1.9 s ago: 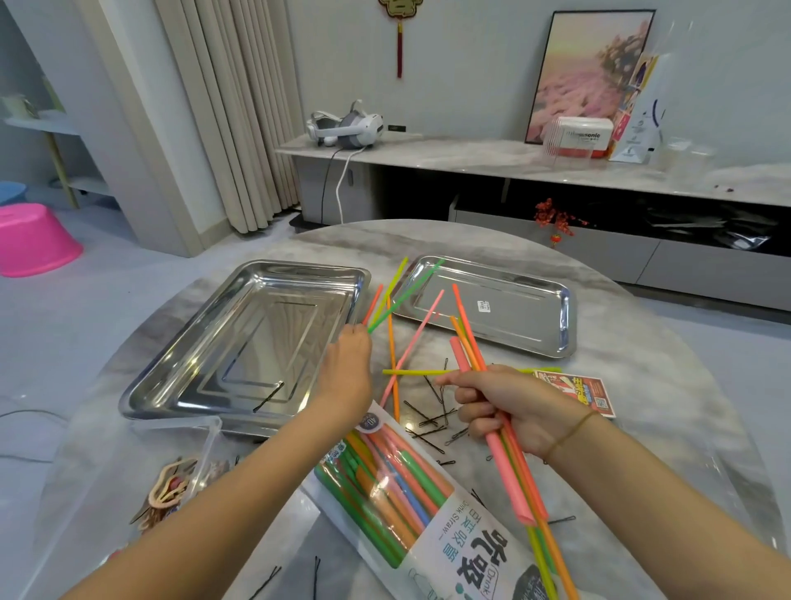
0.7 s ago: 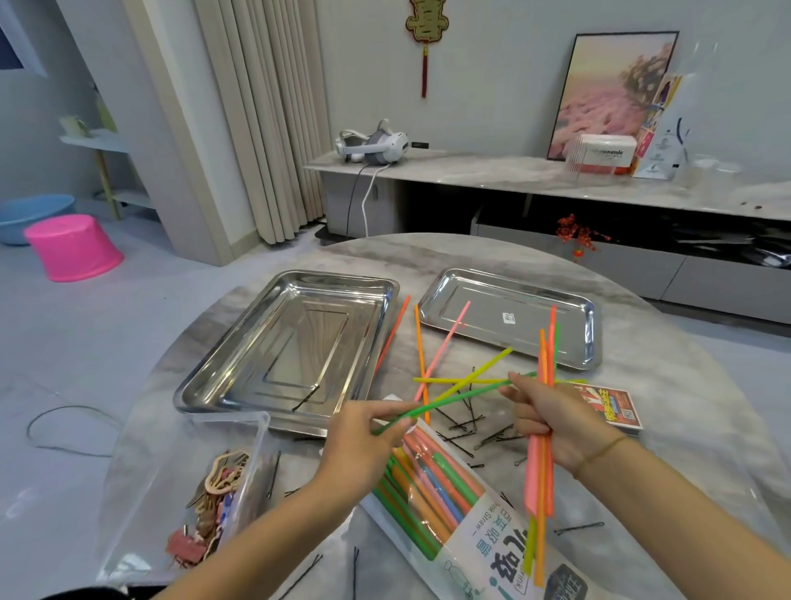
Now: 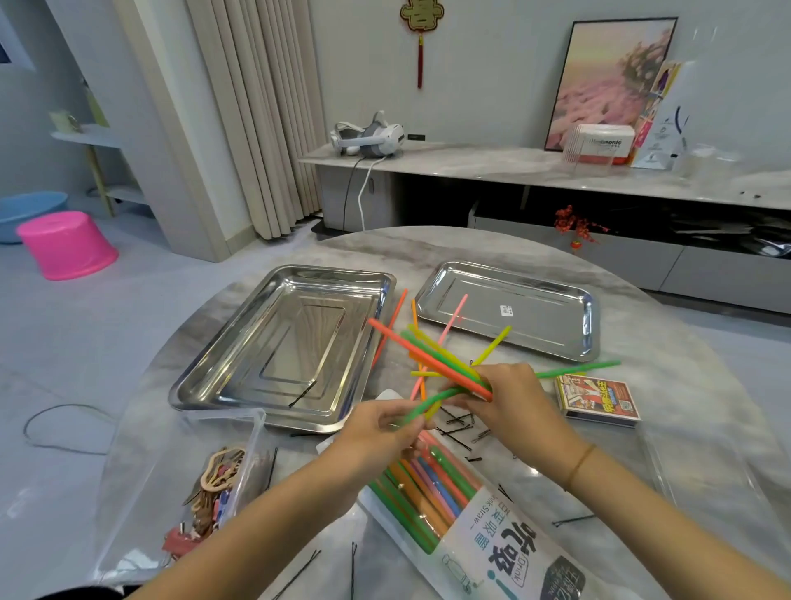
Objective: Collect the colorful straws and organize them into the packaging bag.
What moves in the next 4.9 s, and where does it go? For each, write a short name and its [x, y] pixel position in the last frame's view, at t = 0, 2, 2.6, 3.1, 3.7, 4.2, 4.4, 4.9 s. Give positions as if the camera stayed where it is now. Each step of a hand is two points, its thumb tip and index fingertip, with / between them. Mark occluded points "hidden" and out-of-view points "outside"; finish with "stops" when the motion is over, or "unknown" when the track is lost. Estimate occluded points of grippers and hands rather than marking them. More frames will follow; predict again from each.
bunch of colorful straws: [451, 367] [416, 446] [357, 404] [344, 398] [352, 395] [357, 407] [341, 409] [329, 400]
yellow straw: [426, 374] [426, 374] [426, 374] [483, 374] [407, 410] [398, 428] [362, 439] [347, 429]
pink straw: [439, 343] [439, 343] [439, 343] [439, 343] [439, 343] [439, 343] [439, 343] [420, 345]
left hand: [421, 422]/[435, 413] [436, 401]/[429, 432] [374, 366]/[379, 379] [368, 373]/[381, 375] [378, 364]/[390, 360] [375, 373]/[391, 375] [357, 371]/[366, 371] [343, 362]/[355, 366]
right hand: [439, 397]/[438, 390] [436, 353]/[409, 411] [481, 391]/[457, 376] [479, 388]/[464, 391] [413, 385]/[373, 376] [397, 400]/[362, 400] [430, 371]/[399, 369] [425, 387]/[407, 383]

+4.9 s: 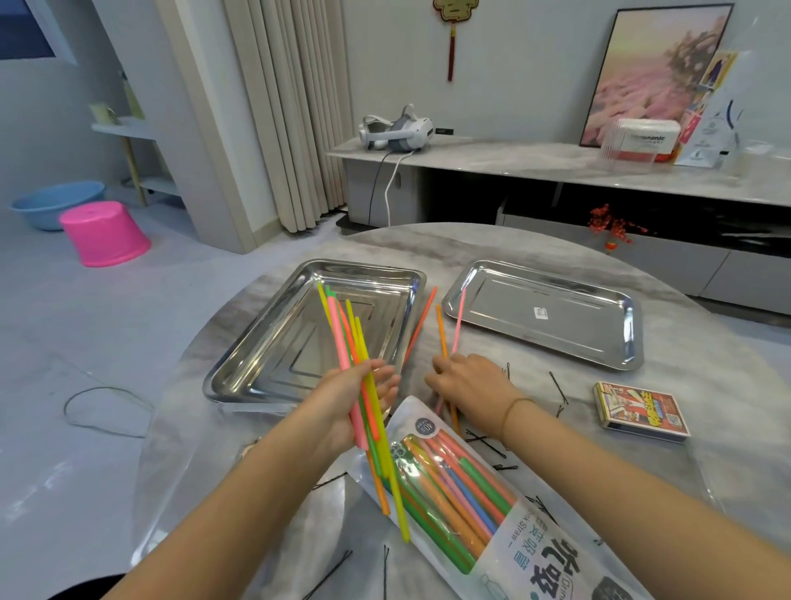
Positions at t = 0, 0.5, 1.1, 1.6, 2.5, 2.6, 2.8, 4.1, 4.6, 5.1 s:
bunch of colorful straws: [362, 398] [368, 397] [386, 395] [415, 417] [376, 395] [361, 387] [351, 383] [442, 383] [464, 345] [578, 309]
pink straw: [455, 346] [444, 357] [501, 313] [430, 449] [387, 395] [369, 385] [360, 390] hidden hidden hidden
orange straw: [446, 365] [447, 364] [516, 294] [459, 409] hidden hidden hidden hidden hidden hidden
red-orange straw: [420, 323] [420, 323] [420, 323] [420, 323] [420, 323] [419, 322] [419, 319] [467, 413] [494, 391] hidden
left hand: [376, 360]/[389, 365] [384, 363]/[393, 366] [406, 371]/[413, 375] [448, 398]/[462, 407] [385, 347]/[392, 352] [369, 341]/[376, 344] [367, 339]/[376, 342] [470, 367]/[481, 354] [520, 379]/[519, 362] [565, 433]/[551, 408]
right hand: [456, 389]/[438, 384] [477, 403]/[455, 397] [536, 266]/[529, 270] [466, 334]/[462, 354] [436, 353]/[419, 341] [431, 361]/[410, 339] [429, 353]/[406, 333] [479, 355]/[467, 360] [465, 368]/[445, 345] [512, 307]/[524, 346]

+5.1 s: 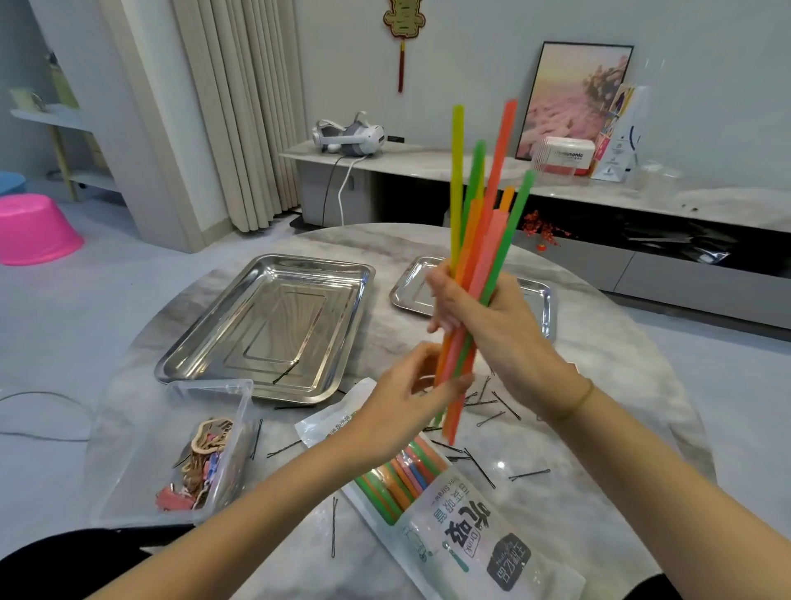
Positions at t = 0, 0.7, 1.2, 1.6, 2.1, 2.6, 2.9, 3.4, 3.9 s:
bunch of colorful straws: [473, 272] [517, 337] [507, 327] [487, 353] [511, 407] [529, 411] [535, 325] [563, 264] [559, 246]
straw packaging bag: [433, 497] [433, 497] [433, 497] [433, 497] [433, 497] [419, 494] [430, 446] [409, 336] [346, 297]
left hand: [474, 376]/[468, 362] [442, 416]/[441, 389] [478, 450]/[458, 376] [450, 426]/[445, 424] [463, 579]/[496, 466] [462, 563]/[490, 480] [474, 467]/[485, 393] [457, 363]/[403, 293] [366, 292]/[347, 248]
right hand: [426, 271]/[437, 302] [468, 316]/[494, 345] [470, 284]/[501, 333] [455, 324]/[469, 341] [479, 377]/[496, 393] [483, 367]/[500, 382] [525, 291]/[552, 310] [568, 245]/[591, 263] [577, 200]/[589, 236]

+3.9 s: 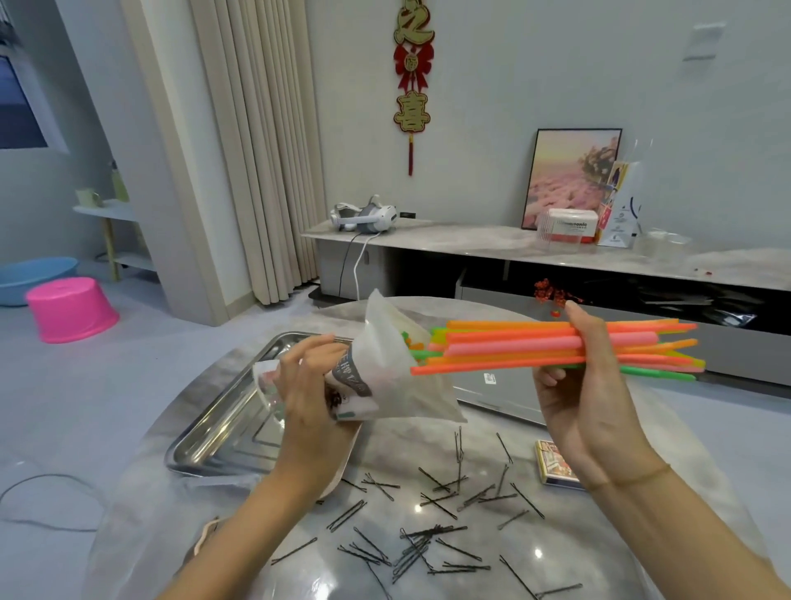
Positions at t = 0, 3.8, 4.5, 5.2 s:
bunch of colorful straws: [556, 346] [569, 383] [573, 377] [513, 379]
straw packaging bag: [358, 375] [371, 392] [383, 396] [353, 411]
left hand: [372, 387]/[351, 350] [414, 434]/[393, 349] [425, 435]/[401, 350] [416, 421]/[404, 369]
right hand: [569, 302]/[583, 339] [463, 412]/[454, 441] [481, 336]/[488, 361] [402, 394]/[416, 362]

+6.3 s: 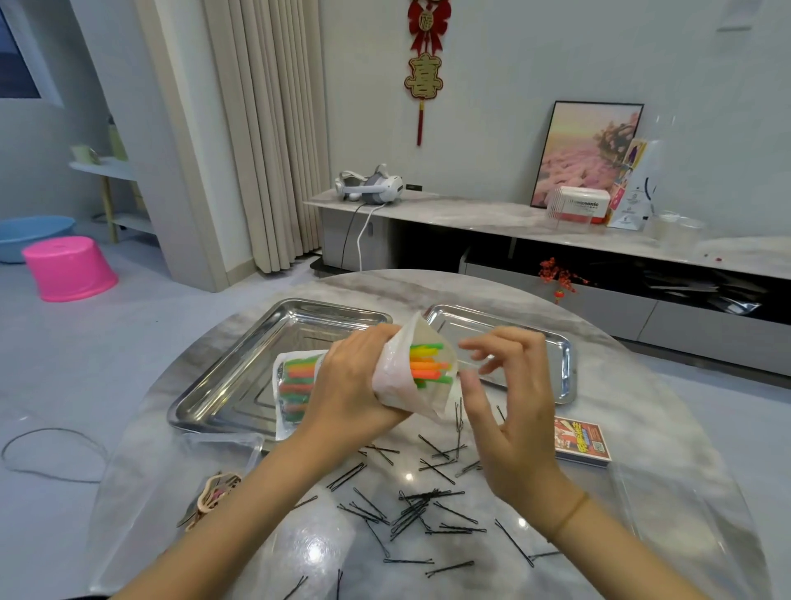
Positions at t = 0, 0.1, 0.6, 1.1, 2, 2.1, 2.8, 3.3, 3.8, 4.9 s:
bunch of colorful straws: [426, 364] [426, 364] [426, 364] [421, 370] [411, 362] [414, 360] hidden hidden [435, 429] hidden
straw packaging bag: [365, 375] [364, 376] [362, 382] [360, 381] [358, 379] [360, 380] [366, 384] [360, 390] [370, 414] [372, 401]
left hand: [425, 389]/[413, 336] [425, 388]/[411, 334] [427, 407]/[417, 345] [421, 400]/[406, 339] [418, 396]/[400, 331] [420, 400]/[401, 335] [430, 409]/[416, 336] [418, 413]/[410, 347] [422, 451]/[445, 371] [390, 412]/[407, 429]
right hand: [464, 363]/[457, 337] [456, 371]/[462, 350] [419, 393]/[404, 388] [429, 406]/[409, 385] [425, 412]/[407, 366] [428, 405]/[406, 362] [407, 429]/[418, 362] [392, 443]/[396, 383] [436, 378]/[438, 401] [434, 418]/[427, 435]

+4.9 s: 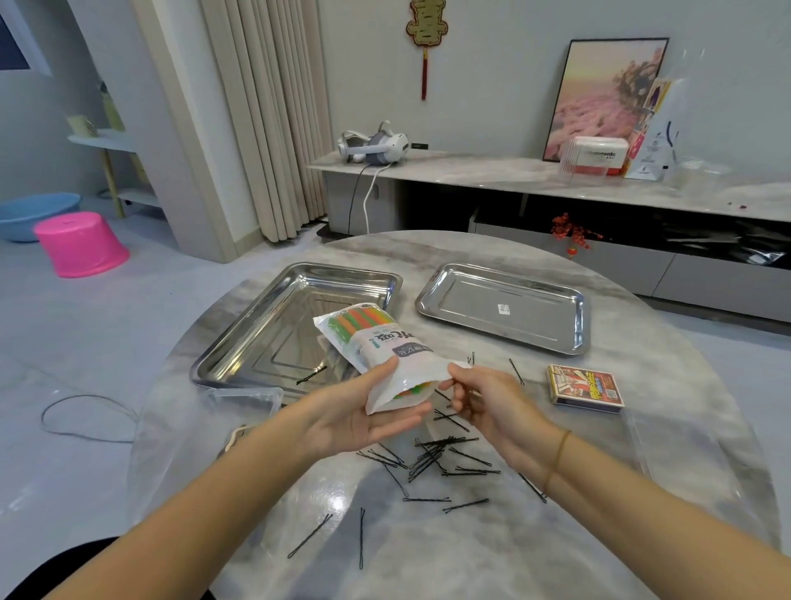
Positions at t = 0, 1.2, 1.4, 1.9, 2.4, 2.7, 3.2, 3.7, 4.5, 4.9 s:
straw packaging bag: [386, 353] [381, 352] [379, 354] [390, 347] [401, 340] [402, 340] [400, 343] [385, 322] [334, 276] [328, 281]
left hand: [404, 361]/[421, 379] [422, 392]/[425, 400] [424, 400]/[428, 403] [421, 396]/[426, 405] [421, 399]/[426, 404] [427, 394]/[439, 407] [406, 366]/[423, 381] [386, 334]/[390, 344] [347, 299]/[344, 300] [362, 325]/[338, 311]
right hand: [447, 367]/[441, 383] [438, 383]/[436, 408] [441, 386]/[442, 407] [429, 383]/[431, 406] [432, 381]/[432, 400] [423, 384]/[435, 409] [418, 386]/[429, 412] [415, 341]/[411, 382] [422, 395]/[405, 402] [420, 392]/[402, 399]

